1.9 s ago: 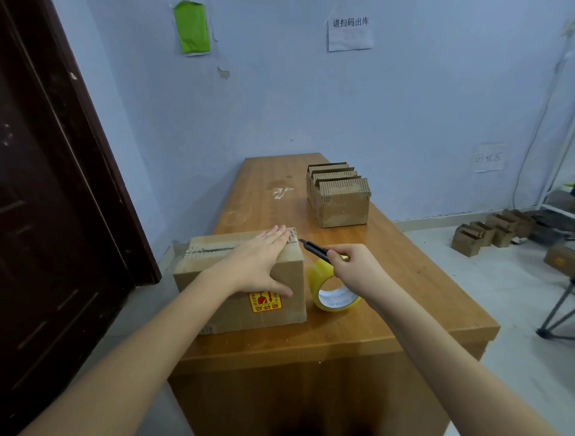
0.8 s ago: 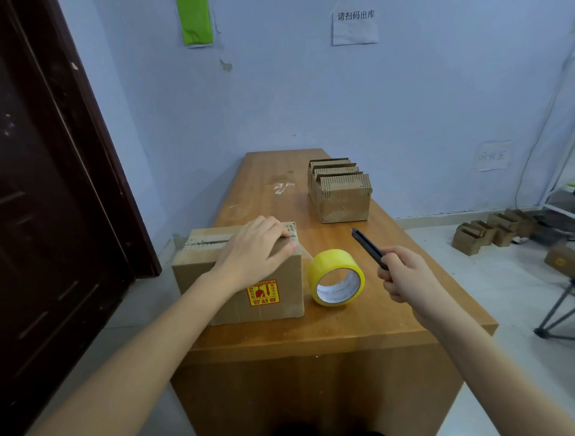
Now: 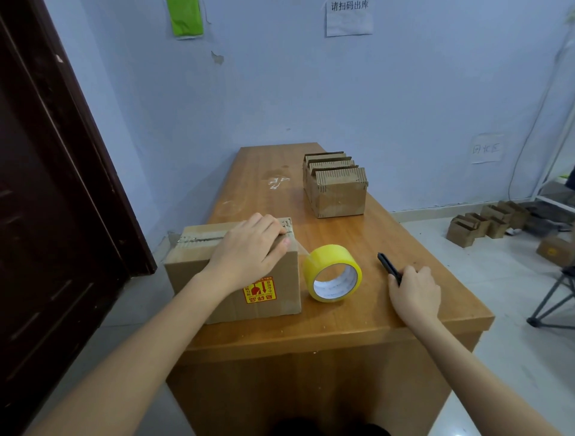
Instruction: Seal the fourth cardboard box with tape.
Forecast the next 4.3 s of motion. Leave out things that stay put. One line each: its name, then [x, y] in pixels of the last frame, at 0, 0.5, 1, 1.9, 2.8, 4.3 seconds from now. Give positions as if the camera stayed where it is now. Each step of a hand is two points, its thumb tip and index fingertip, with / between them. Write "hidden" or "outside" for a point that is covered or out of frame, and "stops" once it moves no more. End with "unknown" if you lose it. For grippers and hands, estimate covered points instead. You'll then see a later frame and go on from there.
cardboard box with yellow and red sticker: [234, 271] [236, 272] [235, 271] [235, 271] [234, 271] [271, 266]
yellow roll of packing tape: [332, 273] [332, 273] [336, 273] [372, 275] [348, 297] [348, 297]
left hand: [289, 236]/[283, 234] [288, 238]/[285, 216] [289, 237]/[295, 222] [288, 238]/[293, 219] [280, 239]/[279, 216] [276, 274]/[270, 243]
right hand: [393, 271]/[402, 277] [320, 237]/[319, 214] [305, 247]/[304, 258] [336, 248]/[341, 257] [274, 230]/[273, 217] [304, 235]/[302, 223]

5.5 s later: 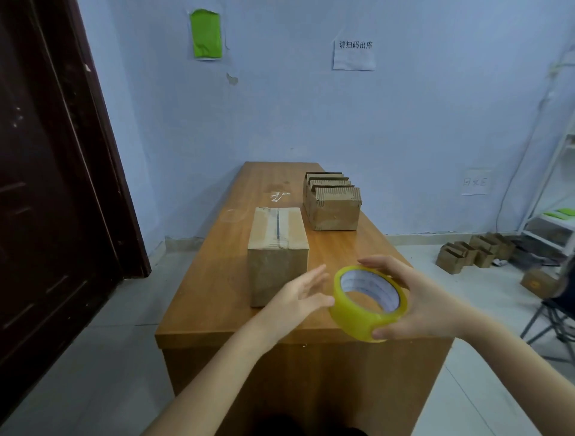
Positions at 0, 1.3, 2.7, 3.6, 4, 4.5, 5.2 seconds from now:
yellow roll of packing tape: [368, 302] [356, 274] [317, 242] [327, 247] [339, 243] [352, 246] [349, 252]
left hand: [338, 296]/[328, 260] [289, 242]/[295, 248] [225, 207]/[227, 222] [214, 219]/[215, 229] [228, 221]/[224, 235] [226, 215]/[219, 228] [230, 230]/[224, 244]
right hand: [369, 337]/[354, 260] [359, 282]/[378, 285] [311, 234]/[330, 246] [325, 221]/[344, 243] [323, 218]/[353, 229] [322, 223]/[339, 225] [314, 239]/[335, 236]

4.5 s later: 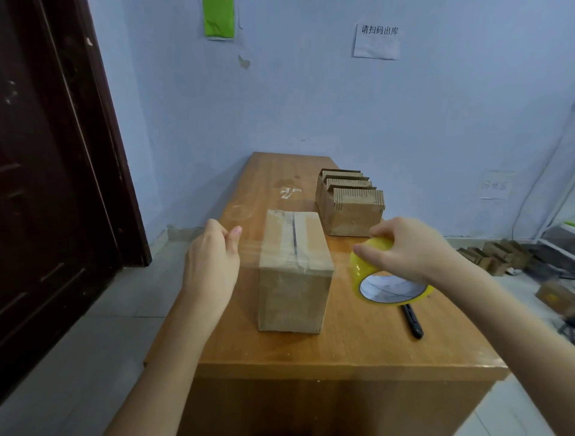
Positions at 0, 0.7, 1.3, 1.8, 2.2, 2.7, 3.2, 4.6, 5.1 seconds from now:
yellow roll of packing tape: [390, 273] [383, 277] [377, 282] [377, 285] [381, 292] [387, 296] [384, 296] [412, 317] [404, 316]
left hand: [235, 223]/[225, 238] [238, 240]/[230, 256] [251, 260]/[256, 266] [274, 280]/[258, 250] [297, 266]/[270, 217] [310, 280]/[320, 232] [310, 307]/[319, 259] [313, 283]/[321, 258] [302, 295]/[315, 262]
right hand: [352, 240]/[371, 243] [338, 257]/[365, 255] [321, 262]/[359, 260] [321, 265]/[357, 266] [321, 263]/[361, 263] [322, 266]/[360, 265] [320, 261]/[358, 268] [366, 270]/[365, 282] [345, 283]/[358, 288]

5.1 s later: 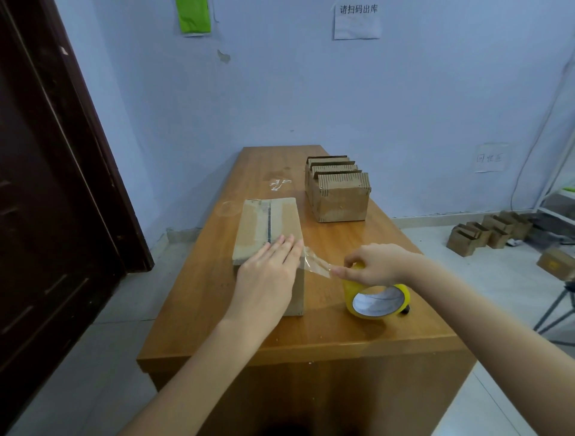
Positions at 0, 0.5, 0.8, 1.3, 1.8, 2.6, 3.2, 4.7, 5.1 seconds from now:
yellow roll of packing tape: [376, 291] [368, 294] [367, 295] [362, 296] [367, 295] stops
black utility knife: [404, 308] [404, 308] [404, 308] [404, 308] [399, 291] [342, 265] [334, 275] [421, 275] [412, 284]
left hand: [286, 282]/[295, 248] [300, 247]/[320, 221] [290, 253]/[312, 244] [284, 264]/[303, 243] [288, 259]/[307, 235] [303, 255]/[310, 228] [303, 249]/[312, 230] stops
right hand: [328, 266]/[344, 270] [314, 274]/[335, 271] [312, 272]/[333, 273] [312, 273]/[324, 274] [386, 268]/[406, 283] [347, 267]/[333, 262] [338, 270]/[332, 275] [415, 282]/[422, 281] [420, 287]/[426, 288]

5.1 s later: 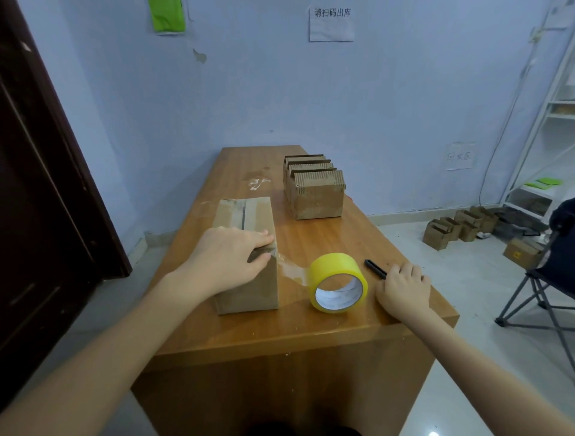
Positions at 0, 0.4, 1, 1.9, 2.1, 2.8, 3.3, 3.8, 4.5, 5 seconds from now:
cardboard box with yellow and red sticker: [245, 254] [245, 255] [242, 256] [243, 256] [242, 258] [238, 254] [239, 255] [247, 266] [244, 261] [245, 261]
yellow roll of packing tape: [337, 282] [337, 282] [354, 290] stops
black utility knife: [381, 273] [385, 284] stops
left hand: [274, 242]/[283, 221] [276, 242]/[284, 221] [273, 241]/[282, 222] [273, 260]/[281, 226] [244, 258]/[250, 207] [215, 255]/[220, 240] [220, 255]/[223, 243] [228, 258]/[234, 254] [254, 271]/[230, 247] [231, 257]/[231, 250]
right hand: [390, 277]/[395, 277] [281, 267]/[289, 266] [316, 263]/[324, 264] [298, 256]/[287, 228] [298, 242]/[261, 224] [267, 251]/[260, 237] [269, 247]/[264, 237] [269, 230]/[268, 243] [261, 262]/[269, 245] [281, 251]/[269, 243]

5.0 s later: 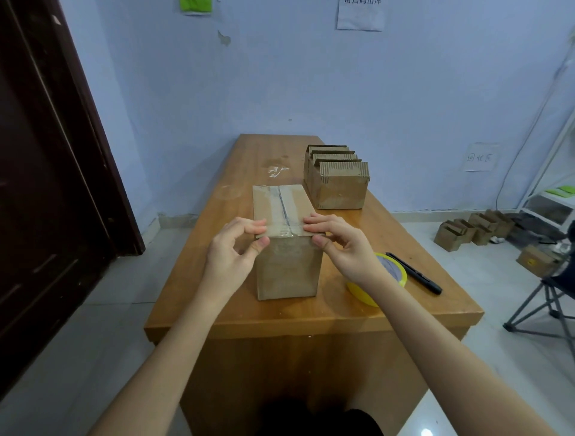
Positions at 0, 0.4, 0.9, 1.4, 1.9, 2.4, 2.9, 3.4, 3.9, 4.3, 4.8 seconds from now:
cardboard box with yellow and red sticker: [287, 241] [287, 240] [283, 233] [269, 236] [287, 241] [297, 243] stops
yellow roll of packing tape: [378, 279] [378, 279] [378, 279] [378, 279] [378, 279] [378, 279] [378, 282] [423, 296] [400, 256] [375, 241] [360, 226]
left hand: [266, 237]/[266, 231] [262, 239]/[267, 233] [281, 227]/[252, 221] [217, 204]/[212, 217] [267, 188]/[273, 196] [288, 181]/[295, 182] [349, 283]/[357, 277] [399, 311]/[394, 250] [332, 238]/[335, 247] [311, 199]/[309, 218] [267, 196]/[269, 215]
right hand: [314, 236]/[303, 227] [327, 226]/[303, 229] [275, 187]/[276, 182] [312, 207]/[309, 193] [315, 224]/[330, 233] [359, 259]/[367, 231] [368, 307]/[367, 247] [430, 338]/[398, 254] [412, 277]/[396, 242] [388, 238]/[377, 239] [361, 199]/[386, 219]

